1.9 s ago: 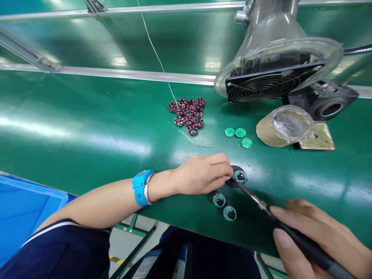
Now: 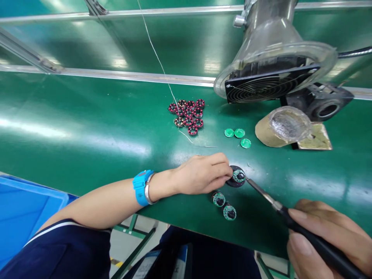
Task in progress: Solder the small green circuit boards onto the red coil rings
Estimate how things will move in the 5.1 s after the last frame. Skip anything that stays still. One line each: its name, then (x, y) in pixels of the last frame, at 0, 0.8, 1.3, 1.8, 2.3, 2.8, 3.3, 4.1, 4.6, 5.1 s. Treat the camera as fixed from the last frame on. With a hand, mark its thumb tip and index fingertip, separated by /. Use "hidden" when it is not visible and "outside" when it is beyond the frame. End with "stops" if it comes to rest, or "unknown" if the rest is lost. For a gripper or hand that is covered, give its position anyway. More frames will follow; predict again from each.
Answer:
soldering iron: (308, 236) (317, 244) (305, 241) (304, 240) (309, 239) (305, 237) (303, 237) (299, 234) (304, 236) (287, 212)
solder wire: (169, 84) (170, 79) (184, 81) stops
left hand: (227, 177)/(230, 176) (216, 172)/(216, 171) (216, 175)/(213, 176) (214, 176)/(213, 177) (226, 176)/(229, 175) stops
right hand: (294, 228)/(290, 214) (291, 227)/(289, 217) (281, 222)/(273, 214) (281, 222)/(274, 215) (286, 225)/(281, 215) (283, 221)/(278, 213) (283, 221)/(276, 213) (279, 221)/(272, 212) (286, 223)/(279, 213) unknown

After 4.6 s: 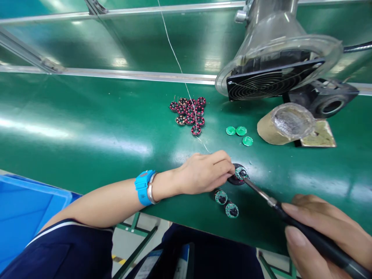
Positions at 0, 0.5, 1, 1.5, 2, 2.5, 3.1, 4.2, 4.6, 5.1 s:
soldering iron: (308, 232) (290, 209) (277, 192) (277, 201) (281, 200) (305, 216) (300, 213) (309, 216) (312, 217) (303, 213)

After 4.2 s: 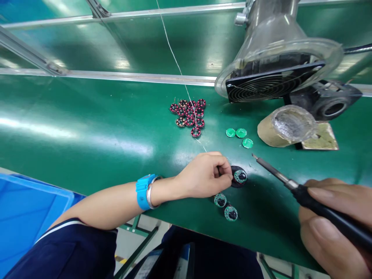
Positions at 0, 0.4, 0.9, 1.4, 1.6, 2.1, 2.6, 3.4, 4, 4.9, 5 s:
soldering iron: (307, 222) (311, 223) (302, 219) (305, 221) (308, 213) (340, 202) (295, 204) (278, 211) (312, 213) (300, 217) (300, 217)
left hand: (227, 178)/(229, 181) (228, 177)/(229, 181) (227, 177)/(229, 181) (226, 177)/(229, 180) (226, 177)/(229, 180) (227, 178)/(228, 180) (239, 187)/(244, 172) (239, 181)/(231, 179) (227, 178)/(228, 180) stops

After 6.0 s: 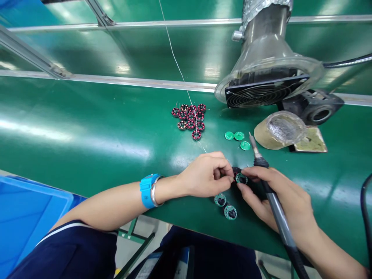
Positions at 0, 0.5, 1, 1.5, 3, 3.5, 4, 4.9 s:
soldering iron: (274, 205) (278, 202) (274, 201) (273, 204) (328, 200) (332, 194) (337, 186) (312, 194)
coil ring with circuit board: (241, 179) (244, 181) (240, 178) (243, 179) (210, 181) (166, 61) (101, 55) (101, 55)
coil ring with circuit board: (220, 200) (220, 200) (220, 200) (220, 200) (207, 175) (162, 128) (92, 54) (92, 54)
coil ring with circuit board: (231, 212) (231, 212) (231, 212) (231, 212) (211, 191) (163, 136) (96, 59) (96, 59)
round green circuit board: (229, 136) (229, 136) (229, 136) (229, 136) (229, 136) (229, 136) (229, 136) (232, 152)
left hand: (230, 181)/(231, 179) (234, 180)/(237, 180) (233, 181)/(238, 185) (236, 184)/(235, 185) (219, 198)/(209, 183) (174, 64)/(167, 64) (211, 110)/(209, 109) (227, 137)/(234, 135)
right hand: (243, 184)/(246, 171) (246, 185)/(250, 171) (244, 188)/(244, 171) (246, 187)/(244, 174) (293, 179)/(289, 165) unknown

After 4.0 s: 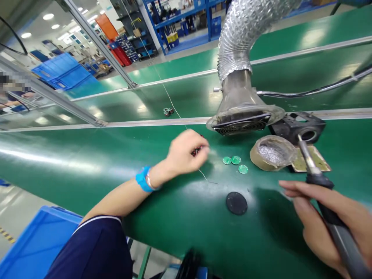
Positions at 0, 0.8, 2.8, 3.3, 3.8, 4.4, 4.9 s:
soldering iron: (330, 211) (307, 220) hidden hidden (305, 216) (295, 229) (288, 225)
round green circuit board: (227, 160) (230, 176) stops
red coil ring: hidden hidden (195, 165) (207, 167) (222, 170) (238, 205) (237, 206)
left hand: (205, 143)/(203, 141) (222, 163)/(229, 160) (205, 173)/(201, 160) (205, 168)/(220, 156) (220, 176)/(231, 166) (241, 218)/(249, 196) (237, 209)/(250, 200)
right hand: (293, 194)/(285, 182) (279, 194)/(272, 188) unknown

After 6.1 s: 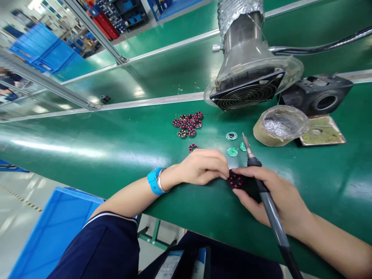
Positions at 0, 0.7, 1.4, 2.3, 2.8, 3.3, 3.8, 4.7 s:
soldering iron: (266, 198) (282, 191) (262, 193) (263, 197) (265, 208) (294, 209) (290, 225) (292, 224)
round green circuit board: (232, 152) (244, 166) (238, 179) (240, 180) (240, 181) (243, 181) stops
left hand: (228, 172)/(228, 176) (239, 164)/(241, 170) (234, 190)/(239, 175) (232, 185)/(235, 186) (229, 183)/(230, 184) stops
right hand: (240, 188)/(240, 172) (242, 176)/(250, 162) (234, 193)/(240, 171) (245, 185)/(236, 175) (248, 191)/(234, 187) (283, 210)/(268, 187) (276, 214)/(259, 207) (276, 213)/(260, 203)

